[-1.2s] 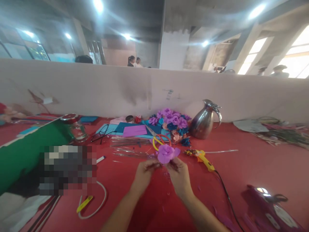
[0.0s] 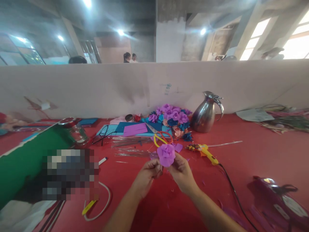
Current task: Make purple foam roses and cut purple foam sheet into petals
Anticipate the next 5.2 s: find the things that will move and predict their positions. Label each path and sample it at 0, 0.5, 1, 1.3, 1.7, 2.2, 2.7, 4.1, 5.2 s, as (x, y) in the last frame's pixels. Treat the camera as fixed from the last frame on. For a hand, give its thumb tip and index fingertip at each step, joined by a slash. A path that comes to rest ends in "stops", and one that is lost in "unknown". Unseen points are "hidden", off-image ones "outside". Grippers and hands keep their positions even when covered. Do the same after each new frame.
purple foam rose: (166, 155) (164, 154) (168, 146) (170, 144) (172, 147) (173, 147) (172, 152) (149, 136) (129, 133)
blue foam rose: (188, 137) (188, 137) (188, 137) (188, 137) (188, 137) (188, 137) (188, 137) (188, 129) (153, 109)
left hand: (163, 166)/(160, 172) (165, 169)/(168, 168) (168, 171)/(168, 173) (170, 169)/(172, 170) (167, 168)/(169, 172) (164, 163)/(165, 172) (166, 165)/(164, 175) (150, 153)/(152, 152) (138, 152)/(138, 151)
right hand: (162, 164)/(161, 158) (166, 161)/(164, 162) (165, 158)/(168, 158) (167, 156)/(171, 157) (166, 157)/(170, 159) (166, 157)/(168, 157) (166, 159)/(166, 160) (188, 129)/(188, 129) (154, 110)/(155, 111)

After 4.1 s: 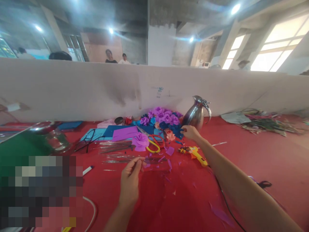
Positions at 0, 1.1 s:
purple foam rose: (141, 142) (119, 139)
blue foam rose: (179, 133) (143, 113)
left hand: (141, 160)/(143, 159) (128, 159)/(128, 158)
right hand: (180, 132)/(179, 133) (146, 114)/(147, 115)

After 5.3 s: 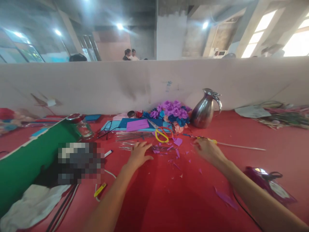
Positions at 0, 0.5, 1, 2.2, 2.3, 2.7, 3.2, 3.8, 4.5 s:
purple foam petal: (156, 150) hidden hidden (150, 151) (149, 151) (149, 153) (152, 148) (142, 144) (147, 146)
purple foam scrap: (178, 142) (178, 142) (178, 142) (177, 149) (177, 150) (178, 151) (177, 153) hidden hidden
left hand: (151, 154)/(151, 143) (149, 139)/(151, 140) (153, 125)/(154, 129) (148, 151)/(147, 150) (148, 150)/(146, 149) (147, 152)/(146, 151) (151, 149)/(151, 149) (143, 147)/(141, 146) (144, 148)/(143, 145)
right hand: (195, 144)/(195, 146) (161, 134)/(162, 131) (162, 131)/(163, 129) (179, 144)/(178, 144) (180, 144)/(178, 145) (178, 143)/(176, 144) (157, 152)/(153, 151) (159, 155)/(157, 154) (157, 153)/(155, 151)

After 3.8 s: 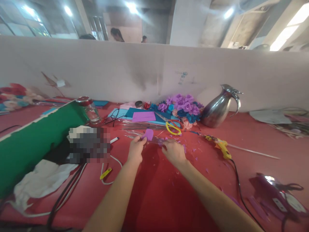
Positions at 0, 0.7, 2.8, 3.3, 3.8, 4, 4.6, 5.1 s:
purple foam sheet: (144, 117) (144, 117) (144, 117) (144, 117) (144, 117) (142, 118) (139, 114) (155, 133)
purple foam petal: (149, 135) (154, 138) (149, 143) stops
bundle of thin wire stems: (139, 136) (139, 136) (142, 136) (141, 135) (146, 138) (146, 138) (171, 146) (171, 146)
left hand: (150, 138)/(147, 137) (152, 140)/(150, 136) (129, 134)/(131, 135) (136, 137)/(133, 141) (135, 136)/(132, 142) (134, 137)/(131, 142) (128, 130)/(132, 130) (147, 134)/(147, 132)
right hand: (165, 148)/(163, 147) (163, 146)/(160, 144) (154, 141)/(153, 143) (148, 136)/(146, 138) (155, 127)/(152, 126) (147, 122)/(148, 119) (147, 119)/(143, 117) (168, 132)/(169, 124)

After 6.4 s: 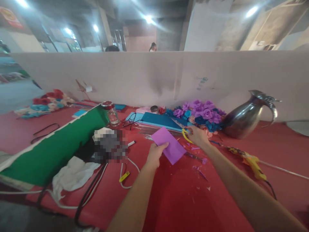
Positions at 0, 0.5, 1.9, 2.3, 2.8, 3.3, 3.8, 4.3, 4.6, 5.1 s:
yellow and red scissors: (185, 131) hidden (186, 163) (186, 164) (186, 165) (187, 164) (191, 163) (209, 156) (210, 158) (216, 154)
purple foam sheet: (168, 145) (158, 137) (166, 141) (165, 142) (166, 142) (166, 142) (170, 144) (183, 150) (186, 154) (190, 159)
left hand: (170, 143)/(167, 142) (159, 137)/(155, 136) (166, 143)/(166, 139) (165, 143)/(165, 140) (166, 143)/(166, 140) (166, 143)/(166, 138) (171, 145)/(169, 140) (183, 151)/(179, 146) (173, 149)/(172, 145) (179, 160)/(180, 152)

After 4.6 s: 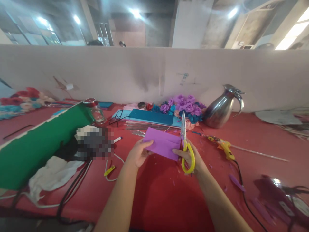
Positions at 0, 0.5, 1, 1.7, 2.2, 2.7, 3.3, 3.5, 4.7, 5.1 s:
yellow and red scissors: (186, 146) (191, 142) (194, 140) (181, 166) stops
purple foam sheet: (162, 143) (166, 147) (162, 142) (156, 136) (168, 145) (172, 141) (174, 142) (174, 143) (171, 152) (170, 154)
left hand: (154, 141)/(153, 138) (159, 150)/(161, 144) (155, 143)/(155, 138) (150, 136)/(148, 133) (163, 146)/(162, 143) (154, 136)/(159, 130) (159, 139)/(157, 138) (159, 139)/(158, 137) (170, 151)/(168, 150) (170, 151)/(168, 150)
right hand: (173, 150)/(178, 144) (178, 145)/(181, 135) (182, 140)/(183, 140) (183, 160)/(177, 155) (175, 149)/(174, 146) (181, 141)/(180, 140) (183, 143)/(183, 144) (185, 141)/(187, 143) (170, 152)/(168, 150) (171, 150)/(169, 150)

